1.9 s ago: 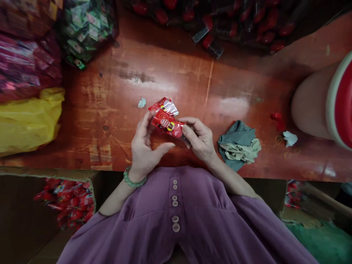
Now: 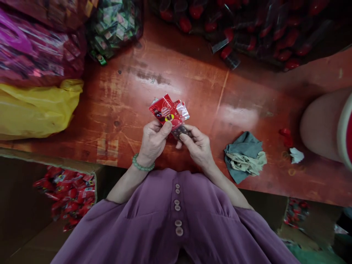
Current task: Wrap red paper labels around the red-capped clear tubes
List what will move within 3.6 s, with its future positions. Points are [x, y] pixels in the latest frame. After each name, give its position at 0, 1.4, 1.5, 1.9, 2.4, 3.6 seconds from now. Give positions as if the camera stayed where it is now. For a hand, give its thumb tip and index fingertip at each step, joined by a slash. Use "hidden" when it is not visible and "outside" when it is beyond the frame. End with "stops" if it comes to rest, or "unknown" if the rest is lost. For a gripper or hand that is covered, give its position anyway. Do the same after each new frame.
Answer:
red-capped clear tube: [178, 129] [176, 131] [175, 131] [178, 130] [177, 131] [168, 136]
red printed label sleeve: [166, 112] [168, 114] [167, 115] [172, 118] [171, 122] [164, 135]
left hand: [175, 122]/[179, 123] [166, 125]/[176, 127] [170, 126]/[177, 126] [179, 129]/[178, 125] [179, 134]/[184, 133] [180, 140]/[189, 133]
right hand: [180, 134]/[176, 128] [178, 135]/[174, 132] [177, 136]/[174, 133] [179, 138]/[177, 130] [176, 138]/[176, 136] [178, 148]/[179, 144]

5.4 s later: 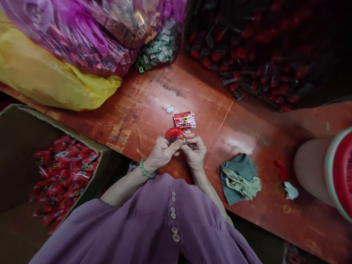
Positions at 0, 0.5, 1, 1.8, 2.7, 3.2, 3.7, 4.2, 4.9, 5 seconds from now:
red-capped clear tube: [236, 91] [236, 91] [236, 91] [236, 91] [224, 116] [185, 144] [196, 157] [185, 147] [200, 145] [200, 147]
red printed label sleeve: hidden [184, 133] [184, 133] [184, 133] [184, 133] [182, 133] [182, 141] [182, 138] [181, 144] [180, 144]
right hand: [179, 145]/[187, 144] [164, 169]/[166, 158] [238, 186]/[240, 177] [254, 151]/[249, 155] [215, 117]/[222, 115] [186, 146]/[179, 141] [192, 155]/[189, 155] [185, 145]/[181, 143] [199, 148]/[196, 143] [199, 150]/[196, 145]

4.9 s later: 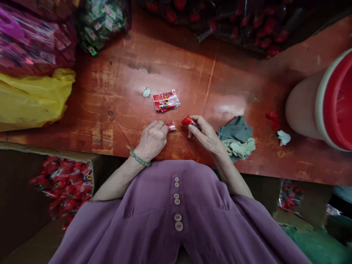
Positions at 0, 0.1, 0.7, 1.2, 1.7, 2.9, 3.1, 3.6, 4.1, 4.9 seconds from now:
red-capped clear tube: [189, 122] [189, 124] [188, 128] [183, 131] [184, 127] [184, 134] [181, 138] [181, 138] [179, 139] [176, 137]
red printed label sleeve: [171, 127] [170, 128] [170, 133] [170, 131] [168, 134] [168, 136] [168, 139] [168, 140] [170, 142] [168, 137]
left hand: [166, 128]/[165, 134] [167, 129]/[166, 134] [174, 137]/[168, 138] [171, 135]/[171, 140] [172, 137]/[167, 141] [166, 139]/[166, 139] [167, 140]/[167, 140] [168, 143]/[164, 144] [171, 145]/[170, 145] [175, 139]/[171, 144]
right hand: [188, 126]/[185, 122] [189, 128]/[185, 123] [173, 134]/[182, 130] [172, 132]/[178, 131] [172, 132]/[179, 128] [178, 140]/[171, 133] [177, 142]/[170, 139] [179, 148]/[173, 145] [179, 149]/[175, 148] [168, 145]/[173, 141]

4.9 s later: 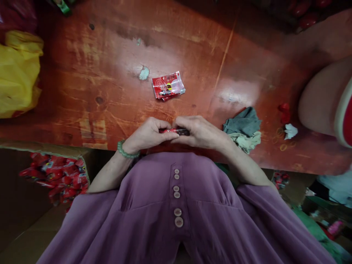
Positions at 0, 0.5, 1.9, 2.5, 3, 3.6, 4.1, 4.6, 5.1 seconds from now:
red-capped clear tube: [181, 132] [184, 128] [189, 120] [189, 121] [187, 115] [185, 111] [181, 110] [180, 107] [89, 142]
red printed label sleeve: [171, 131] [169, 119] [172, 113] [171, 115] [169, 107] [175, 100] [175, 99] [175, 103] [84, 143]
left hand: [179, 135]/[174, 139] [181, 122]/[180, 124] [186, 115]/[180, 117] [185, 118]/[182, 119] [183, 112]/[182, 113] [187, 109]/[183, 113] [186, 105]/[185, 105] [184, 108]/[184, 113] [118, 143]/[118, 133]
right hand: [172, 141]/[177, 137] [180, 119]/[183, 122] [185, 119]/[184, 112] [180, 126]/[179, 114] [180, 119]/[184, 114] [191, 114]/[186, 111] [185, 117]/[184, 112] [184, 119]/[188, 112] [190, 131]/[192, 127]

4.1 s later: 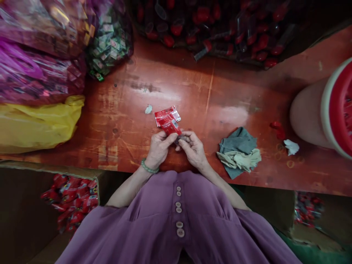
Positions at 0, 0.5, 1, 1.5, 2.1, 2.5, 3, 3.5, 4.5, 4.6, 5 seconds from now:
red-capped clear tube: [176, 135] [174, 133] [106, 165] hidden hidden hidden hidden hidden hidden hidden hidden
red printed label sleeve: [171, 128] [171, 131] [102, 166] hidden hidden hidden hidden hidden hidden hidden hidden
red-capped clear tube: [202, 51] [202, 51] [202, 51] [202, 51] [202, 51] [202, 51] [200, 59] [191, 111] [171, 114] [177, 113] [194, 125]
left hand: [178, 132]/[180, 131] [177, 135]/[179, 137] [126, 164]/[127, 157] unknown
right hand: [180, 140]/[180, 136] [178, 143]/[183, 136] [185, 152]/[187, 149] [236, 159]/[234, 153] [244, 150]/[239, 156] [207, 56]/[212, 64] [198, 55]/[204, 47] [186, 116]/[184, 102] [175, 117]/[168, 106] [177, 117]/[171, 105] [192, 130]/[189, 123]

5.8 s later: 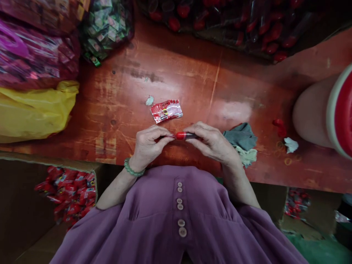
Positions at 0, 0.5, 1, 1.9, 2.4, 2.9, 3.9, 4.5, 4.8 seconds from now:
red-capped clear tube: [185, 136] [185, 145] [182, 139] [183, 136] [180, 138] [181, 136] [174, 136] [177, 134] [176, 134]
red printed label sleeve: [169, 136] [174, 144] [166, 136] [172, 126] [167, 126] [171, 123] [166, 128] [169, 127] [168, 123]
left hand: [174, 137]/[174, 138] [179, 144]/[179, 142] [167, 138]/[171, 129] [181, 133]/[180, 135] [174, 133]/[175, 132] [177, 132]/[179, 133] [168, 121]/[171, 127] [172, 123]/[175, 130] [170, 125]/[175, 130]
right hand: [187, 139]/[180, 134] [184, 148]/[170, 142] [182, 143]/[172, 135] [183, 141]/[181, 128] [178, 143]/[176, 132] unknown

